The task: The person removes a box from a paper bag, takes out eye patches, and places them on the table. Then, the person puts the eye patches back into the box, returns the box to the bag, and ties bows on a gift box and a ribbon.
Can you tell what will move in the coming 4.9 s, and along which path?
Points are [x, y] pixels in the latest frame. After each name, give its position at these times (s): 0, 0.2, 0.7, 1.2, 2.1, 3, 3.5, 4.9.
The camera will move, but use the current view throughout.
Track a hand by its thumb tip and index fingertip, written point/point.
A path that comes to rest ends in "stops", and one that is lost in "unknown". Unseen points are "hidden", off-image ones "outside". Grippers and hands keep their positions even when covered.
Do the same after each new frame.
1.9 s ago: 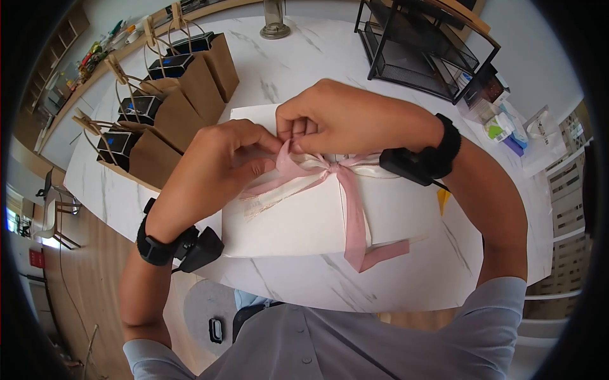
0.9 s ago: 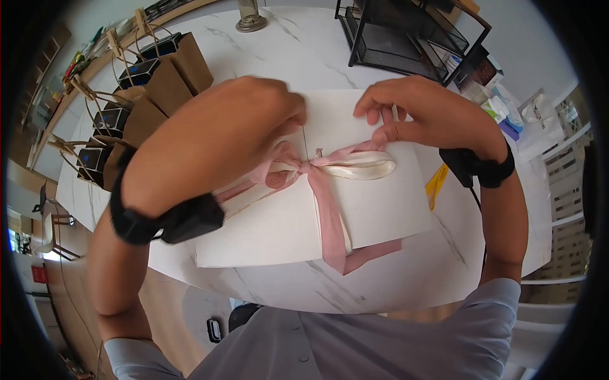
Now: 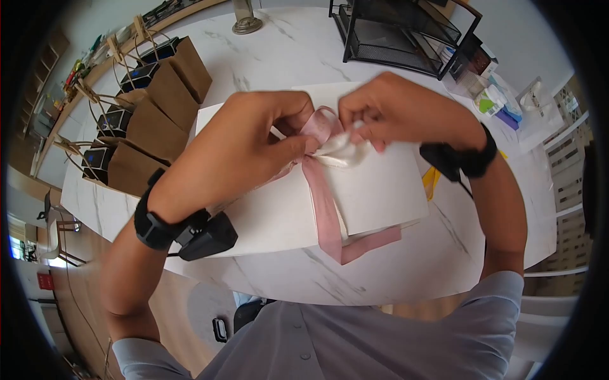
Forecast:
pink and cream ribbon bow: [309, 155] [319, 145] [296, 132] [297, 159] [312, 155] [303, 150] [307, 150] [312, 162]
left hand: [305, 145]/[304, 140] [302, 188]/[313, 178] [298, 212]/[320, 193] [248, 169]/[234, 152] [282, 218]/[305, 184] [262, 193]/[279, 147] [290, 194]/[274, 159] [273, 262]/[281, 252]
right hand: [358, 142]/[362, 134] [337, 111]/[333, 107] [311, 92]/[275, 93] [301, 119]/[289, 114] [336, 133]/[308, 133] [315, 119]/[318, 121] [329, 117]/[324, 116] [367, 207]/[358, 199]

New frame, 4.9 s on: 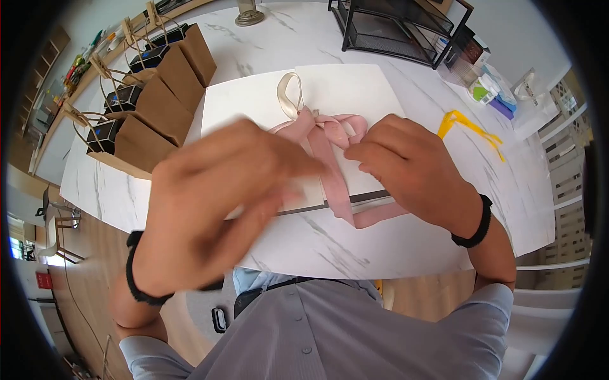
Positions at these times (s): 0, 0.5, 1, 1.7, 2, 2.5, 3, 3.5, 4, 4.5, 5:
pink and cream ribbon bow: [317, 123] [314, 122] [319, 128] [329, 113] [314, 117] [309, 116] stops
left hand: [285, 194]/[294, 180] [154, 305]/[151, 303] [322, 90]/[320, 77] [317, 164]/[330, 151] [320, 187]/[343, 162] [312, 192]/[340, 163] [238, 160]/[231, 140] [226, 156]/[215, 145] [218, 158]/[214, 149] [218, 163]/[213, 159] [216, 172]/[215, 163]
right hand: [370, 167]/[361, 156] [384, 140]/[382, 109] [368, 97]/[358, 72] [322, 73]/[320, 70] [289, 76]/[282, 76] [317, 73]/[288, 75] [354, 58]/[342, 56] [360, 74]/[347, 71] [359, 94]/[334, 73] [360, 99]/[330, 83] [356, 94]/[331, 86]

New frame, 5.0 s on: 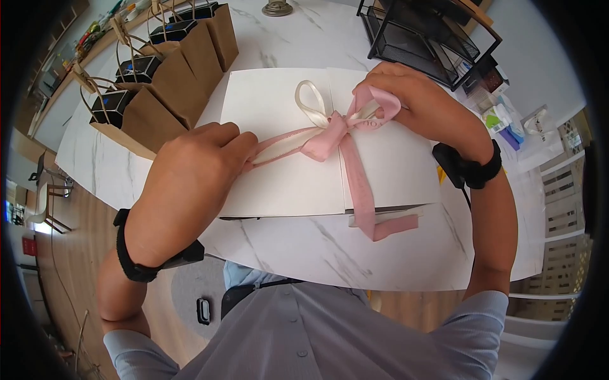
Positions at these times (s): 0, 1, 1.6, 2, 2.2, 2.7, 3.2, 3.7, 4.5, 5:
pink and cream ribbon bow: [342, 125] [341, 124] [342, 124] [340, 126] [339, 125] [342, 127] [343, 129] [334, 129] [339, 130] [330, 129]
left hand: [236, 164]/[238, 154] [232, 145]/[236, 131] [236, 152]/[244, 149] [241, 157]/[247, 154] [242, 159]/[248, 155] [257, 182]/[259, 178] [244, 221]/[248, 213] [278, 222]/[272, 177] [275, 132]/[322, 112] [288, 108]/[300, 87]
right hand: [386, 107]/[364, 94] [379, 110]/[368, 93] [384, 108]/[367, 93] [386, 111]/[371, 90] [385, 116]/[366, 88] [355, 106]/[347, 97] [366, 99]/[362, 93] [371, 94]/[351, 77] [376, 93]/[362, 77] [330, 111]/[336, 115]

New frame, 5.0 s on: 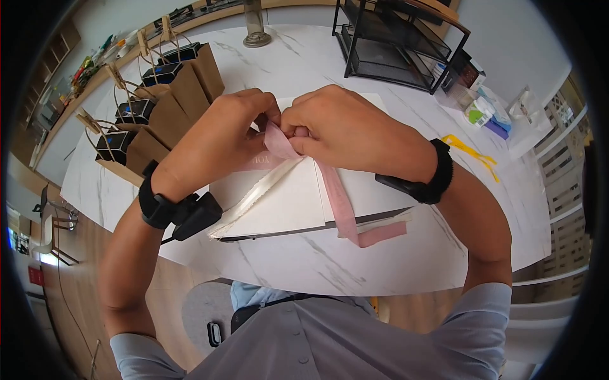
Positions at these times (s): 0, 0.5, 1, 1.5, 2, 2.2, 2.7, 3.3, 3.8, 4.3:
left hand: [265, 138]/[273, 118] [266, 157]/[269, 139] [262, 131]/[264, 124] [248, 126]/[262, 95] [279, 145]/[288, 130] [279, 136]/[289, 122] [254, 154]/[270, 100] [257, 174]/[269, 145] [275, 190]/[298, 150] [261, 184]/[270, 170]
right hand: [300, 137]/[307, 139] [310, 132]/[312, 127] [335, 144]/[321, 143] [343, 93]/[335, 90] [332, 129]/[324, 117] [338, 125]/[316, 109] [316, 111]/[294, 107] [326, 109]/[311, 101] [325, 126]/[309, 115] [306, 158]/[303, 151]

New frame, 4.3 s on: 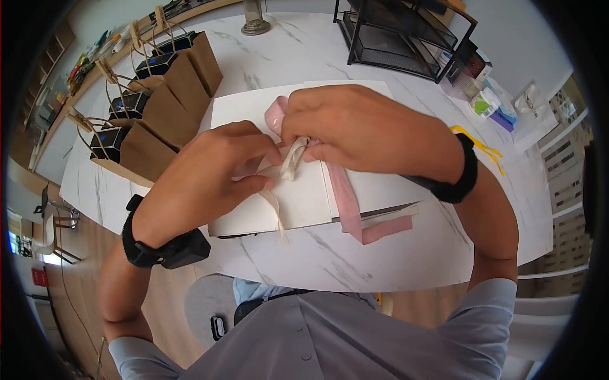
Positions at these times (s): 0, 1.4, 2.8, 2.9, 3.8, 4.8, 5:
left hand: [263, 179]/[271, 163] [272, 140]/[280, 132] [271, 198]/[295, 172] [274, 225]/[292, 188] [288, 246]/[307, 224] [289, 249]/[299, 234] [293, 246]/[305, 231]
right hand: [311, 150]/[307, 143] [343, 219]/[339, 210] [356, 260]/[346, 249] [368, 229]/[355, 221] [352, 142]/[340, 133] [346, 169]/[332, 147] [325, 146]/[320, 135]

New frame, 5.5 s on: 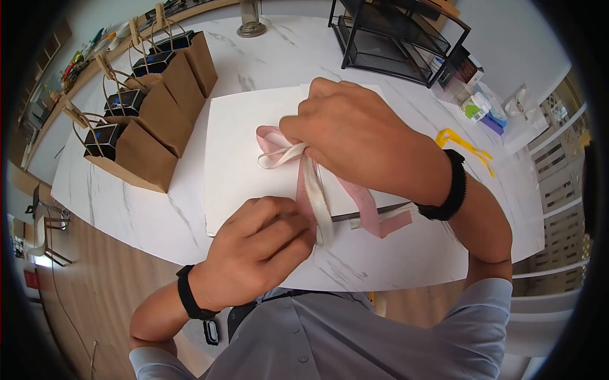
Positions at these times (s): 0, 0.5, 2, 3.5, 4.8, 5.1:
left hand: [291, 247]/[306, 231] [295, 250]/[302, 239] [264, 159]/[278, 133] [282, 139]/[273, 125] [272, 146]/[280, 121] [274, 144]/[284, 117]
right hand: [317, 143]/[298, 134] [317, 146]/[307, 139] [343, 185]/[351, 157] [400, 189]/[399, 171] [432, 202]/[449, 203] [432, 210]/[447, 210]

